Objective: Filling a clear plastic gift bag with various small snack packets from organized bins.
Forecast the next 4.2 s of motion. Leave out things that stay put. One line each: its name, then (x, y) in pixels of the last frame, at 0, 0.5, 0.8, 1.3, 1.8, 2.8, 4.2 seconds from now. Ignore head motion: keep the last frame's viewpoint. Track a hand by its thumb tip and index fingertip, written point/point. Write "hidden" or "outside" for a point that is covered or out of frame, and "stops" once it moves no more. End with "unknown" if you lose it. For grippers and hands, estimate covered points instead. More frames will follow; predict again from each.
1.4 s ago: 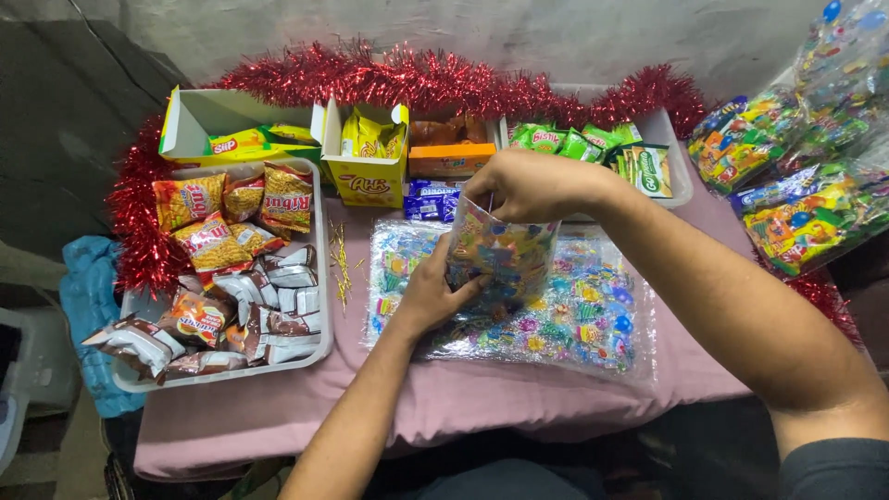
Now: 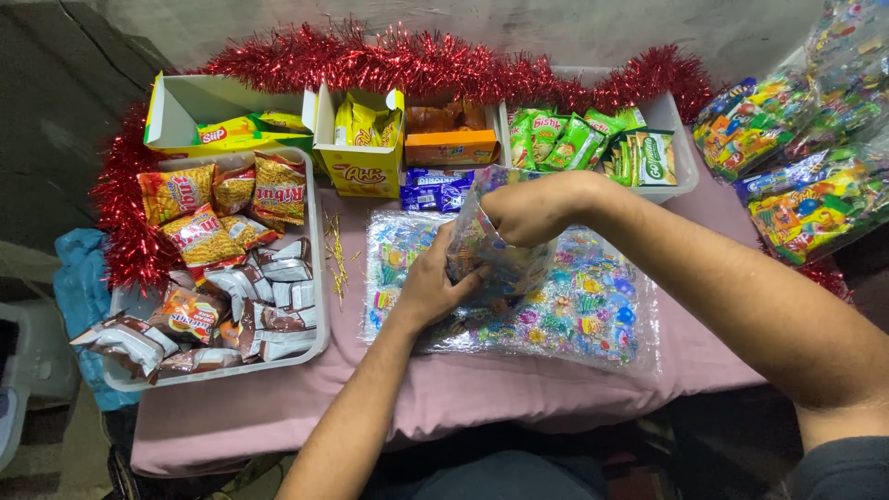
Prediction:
clear printed gift bag with snacks: (500, 250) (501, 243) (498, 243) (498, 243) (499, 239) (544, 262) (511, 232)
left hand: (489, 270)/(472, 224) (487, 264)/(468, 234) (487, 265)/(471, 238) (485, 265)/(471, 238) (485, 264)/(467, 251) (514, 299)/(497, 255) (496, 281)/(473, 246)
right hand: (513, 222)/(489, 240) (485, 220)/(497, 239) (521, 237)/(514, 233) (511, 239)/(525, 248) (519, 216)/(525, 222) (543, 199)/(537, 200) (625, 176)/(578, 167)

